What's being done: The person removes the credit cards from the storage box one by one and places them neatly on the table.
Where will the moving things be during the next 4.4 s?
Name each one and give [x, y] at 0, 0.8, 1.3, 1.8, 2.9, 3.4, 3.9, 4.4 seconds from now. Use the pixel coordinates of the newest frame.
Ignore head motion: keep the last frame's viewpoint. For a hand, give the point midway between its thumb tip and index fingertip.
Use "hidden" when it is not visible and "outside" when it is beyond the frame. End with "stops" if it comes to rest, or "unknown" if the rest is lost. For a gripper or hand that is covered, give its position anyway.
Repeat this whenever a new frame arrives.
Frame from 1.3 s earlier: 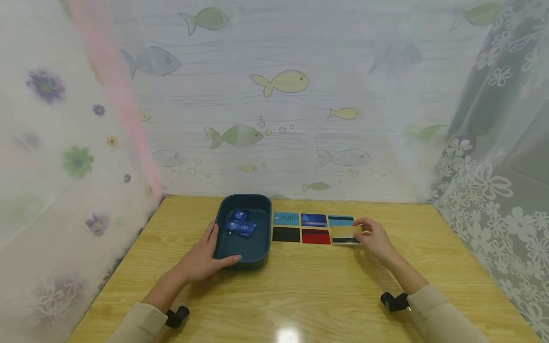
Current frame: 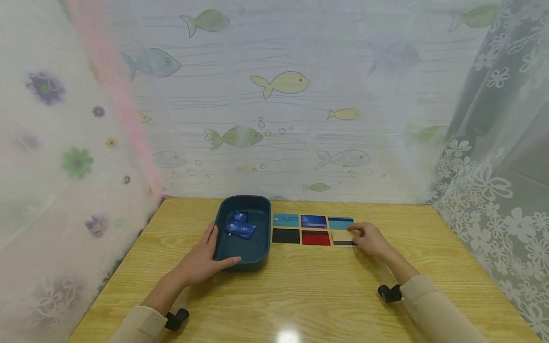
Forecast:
right hand: [347, 234] [346, 236] [345, 236] [346, 234] [306, 225] [281, 224] [260, 222] [246, 224]

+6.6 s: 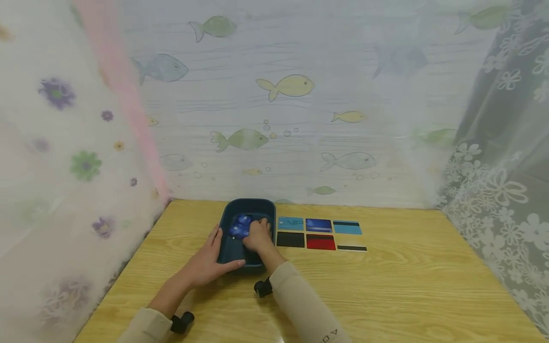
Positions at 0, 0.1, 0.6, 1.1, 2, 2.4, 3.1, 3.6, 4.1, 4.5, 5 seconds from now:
blue VIP card: [241, 231] [241, 230] [241, 230] [240, 230] [240, 227] [241, 226] [239, 222] [242, 224] [248, 226] [255, 226] [263, 227]
right hand: [247, 235] [247, 233] [246, 230] [245, 228] [242, 220] [242, 219] [244, 217] [248, 219] [254, 221] [260, 222] [269, 222]

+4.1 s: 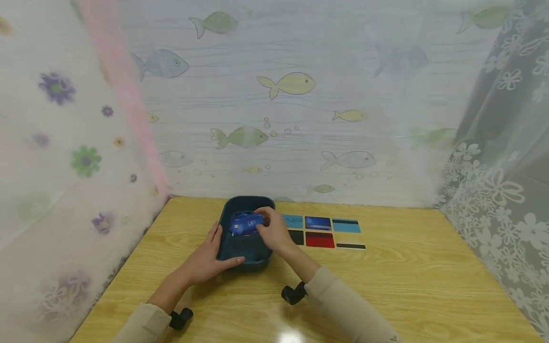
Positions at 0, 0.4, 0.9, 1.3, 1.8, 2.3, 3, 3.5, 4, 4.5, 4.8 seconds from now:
blue VIP card: [248, 224] [255, 224] [263, 226] [267, 226] [286, 233] [298, 236] [296, 259] stops
right hand: [253, 219] [259, 220] [268, 220] [274, 220] [287, 223] [299, 227] [298, 250] [297, 252] [294, 255] stops

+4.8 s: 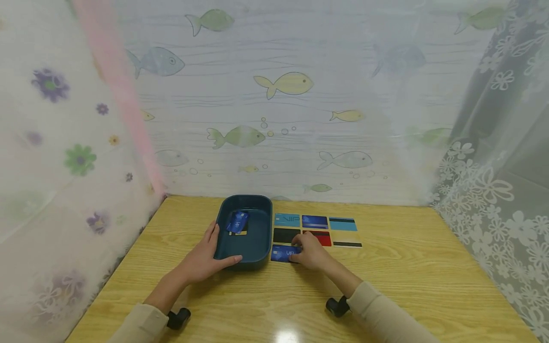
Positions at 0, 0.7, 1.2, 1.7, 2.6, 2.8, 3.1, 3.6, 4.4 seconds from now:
right hand: [288, 253] [287, 253] [280, 232] [261, 222] [241, 223] [240, 221] [237, 219] [234, 218] [237, 223]

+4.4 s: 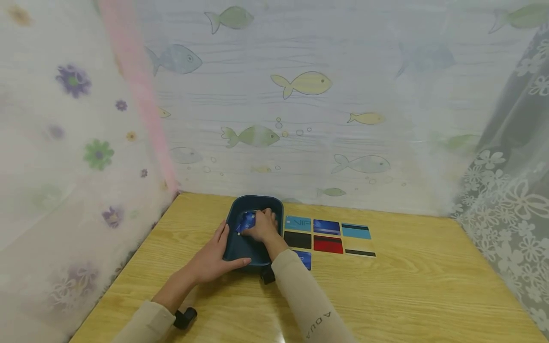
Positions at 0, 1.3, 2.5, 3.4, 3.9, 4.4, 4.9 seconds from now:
blue VIP card: [247, 223] [249, 224] [254, 215] [260, 218] [266, 221] [274, 223] [284, 225]
right hand: [247, 222] [254, 217] [257, 205] [265, 209] [273, 213] [280, 216] [290, 219]

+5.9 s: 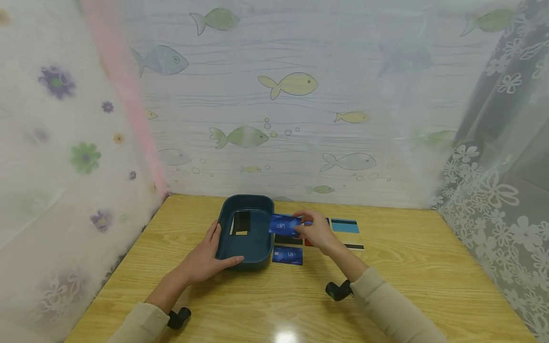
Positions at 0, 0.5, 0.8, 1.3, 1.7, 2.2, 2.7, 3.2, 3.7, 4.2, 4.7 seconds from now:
blue VIP card: [286, 226] [295, 227] [304, 230] [314, 238] [321, 247] [323, 252] [321, 255] stops
right hand: [291, 222] [301, 223] [309, 227] [318, 234] [325, 243] [327, 249] [324, 252] stops

